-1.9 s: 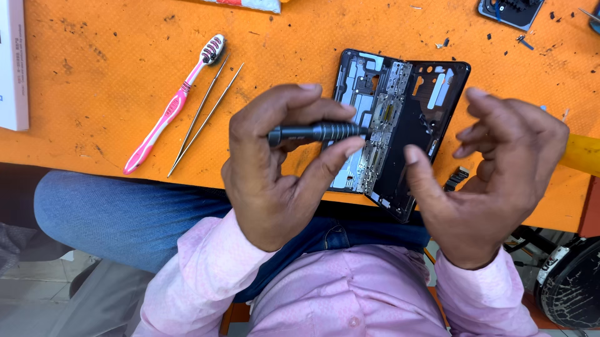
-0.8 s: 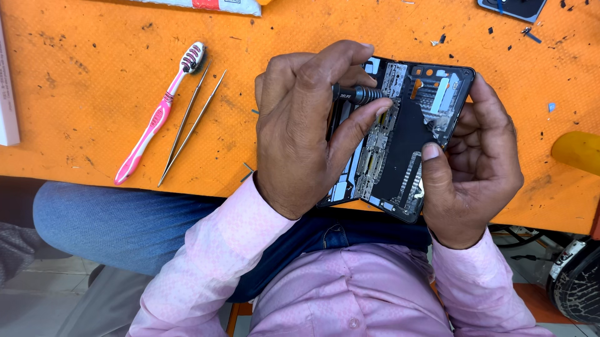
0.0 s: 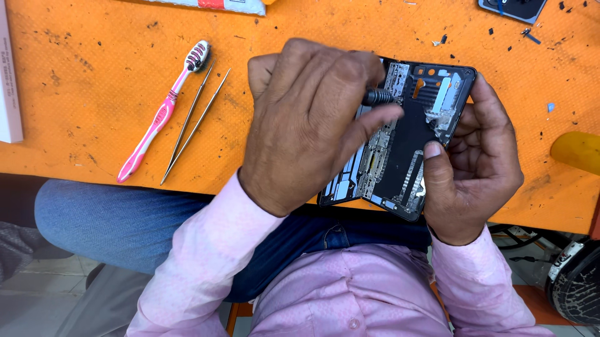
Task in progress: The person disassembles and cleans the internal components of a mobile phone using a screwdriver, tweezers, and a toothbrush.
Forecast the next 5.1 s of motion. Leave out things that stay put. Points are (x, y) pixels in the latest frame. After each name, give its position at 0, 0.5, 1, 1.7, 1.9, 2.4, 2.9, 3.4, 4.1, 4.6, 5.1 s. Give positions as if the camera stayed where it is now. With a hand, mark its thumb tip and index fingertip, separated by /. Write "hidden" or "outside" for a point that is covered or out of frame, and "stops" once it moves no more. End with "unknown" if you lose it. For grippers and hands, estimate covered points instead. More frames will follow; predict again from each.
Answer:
foldable phone frame: (386, 137) (386, 140) (384, 139) (380, 136) (381, 138) (387, 150) (405, 175) (423, 226) (415, 235) (469, 231) (494, 187)
dark precision screwdriver: (372, 96) (376, 98) (369, 95) (378, 98) (378, 102) (284, 51) (261, 52) stops
left hand: (387, 116)/(373, 80) (377, 118)/(378, 82) (385, 112)/(376, 77) (394, 113)/(379, 83) (384, 117)/(374, 88) (274, 82)/(275, 68) (366, 149)/(340, 131) (357, 193)/(344, 177) (336, 210)/(348, 185) (377, 203)/(349, 200) (371, 180)/(365, 136)
right hand: (432, 135)/(480, 87) (435, 137)/(482, 88) (431, 137)/(478, 89) (430, 136)/(479, 88) (429, 135)/(478, 87) (432, 137)/(481, 85) (438, 149)/(510, 94) (440, 204)/(417, 155) (467, 170)/(414, 151) (437, 172)/(423, 147) (431, 184)/(427, 116)

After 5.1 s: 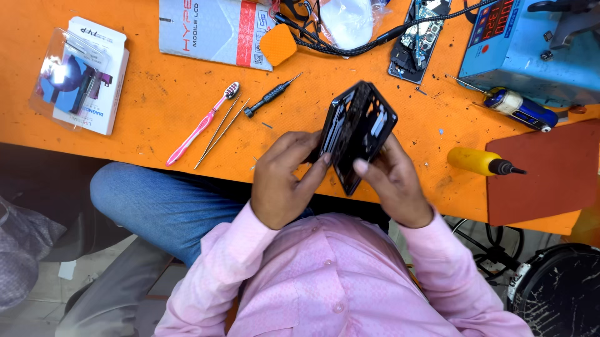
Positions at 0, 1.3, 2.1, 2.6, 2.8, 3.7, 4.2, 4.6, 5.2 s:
foldable phone frame: (356, 134) (336, 153) (342, 154) (356, 176) (361, 185) (349, 138) (347, 146) (352, 160) (352, 147)
left hand: (326, 157)/(322, 133) (329, 201)/(325, 124) (335, 204)/(327, 126) (305, 213)/(331, 177) (302, 220)/(332, 203) (315, 157)/(320, 148) (315, 162)/(321, 162) (301, 203)/(337, 170) (338, 202)/(334, 140)
right hand: (359, 164)/(358, 131) (331, 193)/(324, 148) (339, 199)/(333, 154) (402, 208)/(367, 158) (420, 212)/(371, 157) (361, 147)/(354, 123) (378, 168)/(356, 120) (397, 170)/(362, 124) (349, 172)/(351, 114)

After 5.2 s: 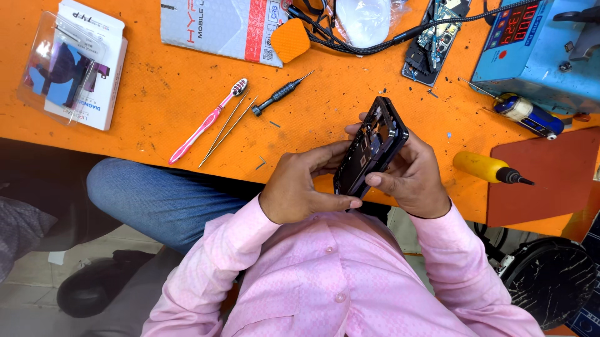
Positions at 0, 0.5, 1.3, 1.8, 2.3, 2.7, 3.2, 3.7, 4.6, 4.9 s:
foldable phone frame: (370, 152) (366, 153) (344, 148) (332, 135) (327, 125) (314, 107) (310, 94) (308, 96) (317, 110) (324, 127)
left hand: (354, 208)/(349, 143) (355, 210)/(346, 143) (356, 194)/(304, 99) (353, 179)/(307, 94) (333, 163)/(309, 73) (331, 144)/(292, 54) (330, 130)/(287, 40) (327, 133)/(283, 42) (329, 148)/(286, 57) (330, 169)/(297, 68)
right hand: (369, 179)/(369, 117) (363, 185)/(366, 121) (369, 171)/(377, 106) (353, 189)/(358, 128) (338, 172)/(342, 109) (326, 149)/(333, 78) (327, 133)/(331, 63) (322, 132)/(325, 64) (336, 152)/(342, 84) (335, 176)/(340, 106)

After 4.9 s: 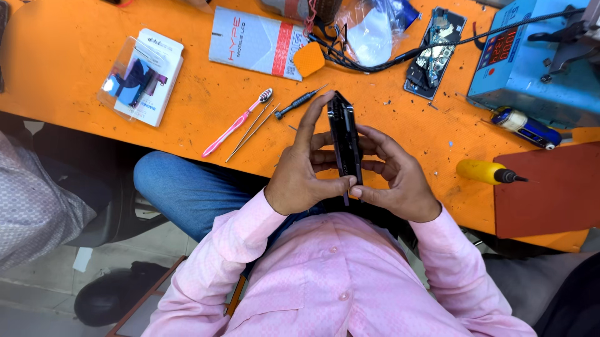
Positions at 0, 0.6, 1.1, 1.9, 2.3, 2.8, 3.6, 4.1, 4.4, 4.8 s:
foldable phone frame: (345, 145) (359, 158) (364, 163) (368, 145) (367, 144) (369, 156) (347, 173) (351, 163) (343, 161) (349, 162)
left hand: (350, 183)/(324, 95) (329, 198)/(331, 128) (320, 191)/(334, 142) (336, 154)/(342, 138) (331, 183)/(339, 131) (333, 162)/(344, 149) (349, 142)/(340, 133) (344, 163)/(319, 114) (376, 207)/(378, 152) (346, 177)/(325, 120)
right hand: (354, 190)/(360, 129) (402, 194)/(379, 150) (415, 197)/(385, 155) (427, 163)/(407, 156) (406, 168)/(404, 156) (402, 159)/(403, 169) (376, 164)/(359, 153) (381, 159)/(360, 143) (388, 162)/(373, 153) (391, 168)/(367, 144)

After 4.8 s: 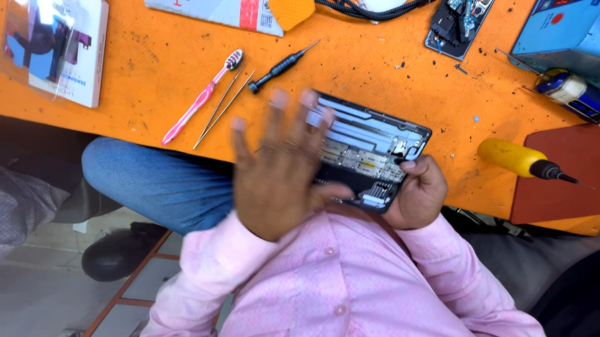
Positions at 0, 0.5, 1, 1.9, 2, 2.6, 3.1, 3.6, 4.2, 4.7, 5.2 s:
foldable phone frame: (354, 154) (351, 169) (357, 150) (401, 135) (402, 131) (394, 132) (380, 139) (411, 127) (483, 117) (351, 161) (355, 159)
left hand: (353, 189)/(324, 111) (380, 227)/(370, 146) (366, 214)/(338, 130) (397, 234)/(389, 177) (396, 215)/(385, 182) (378, 198)/(395, 174) (377, 225)/(387, 221) (384, 248)/(392, 223) (260, 139)/(249, 122) (323, 167)/(325, 152) (325, 165)/(327, 151)
right hand: (408, 163)/(379, 129) (410, 180)/(391, 150) (416, 160)/(389, 125) (464, 154)/(443, 121) (464, 154)/(449, 123) (454, 153)/(439, 126) (448, 151)/(426, 126) (474, 148)/(452, 113) (534, 157)/(530, 120) (409, 157)/(374, 133) (429, 132)/(402, 128)

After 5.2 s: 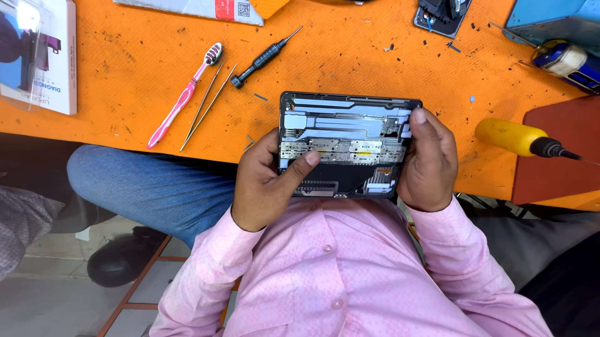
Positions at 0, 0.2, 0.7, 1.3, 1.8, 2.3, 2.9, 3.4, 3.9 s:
foldable phone frame: (345, 148) (343, 151) (351, 154) (351, 160) (372, 142) (360, 133) (341, 132) (340, 142) (341, 134)
left hand: (313, 155)/(315, 141) (306, 154)/(311, 142) (293, 139)/(301, 152) (291, 138)/(281, 114) (263, 150)/(263, 120) (309, 180)/(319, 150) (308, 169)/(322, 146) (317, 176)/(328, 160) (217, 124)/(195, 109)
right hand: (422, 115)/(393, 113) (443, 123)/(397, 106) (391, 160)/(362, 135) (400, 161)/(372, 133) (417, 156)/(393, 122) (399, 143)/(375, 112) (358, 173)/(435, 116) (351, 151)/(338, 140) (352, 145)/(340, 141)

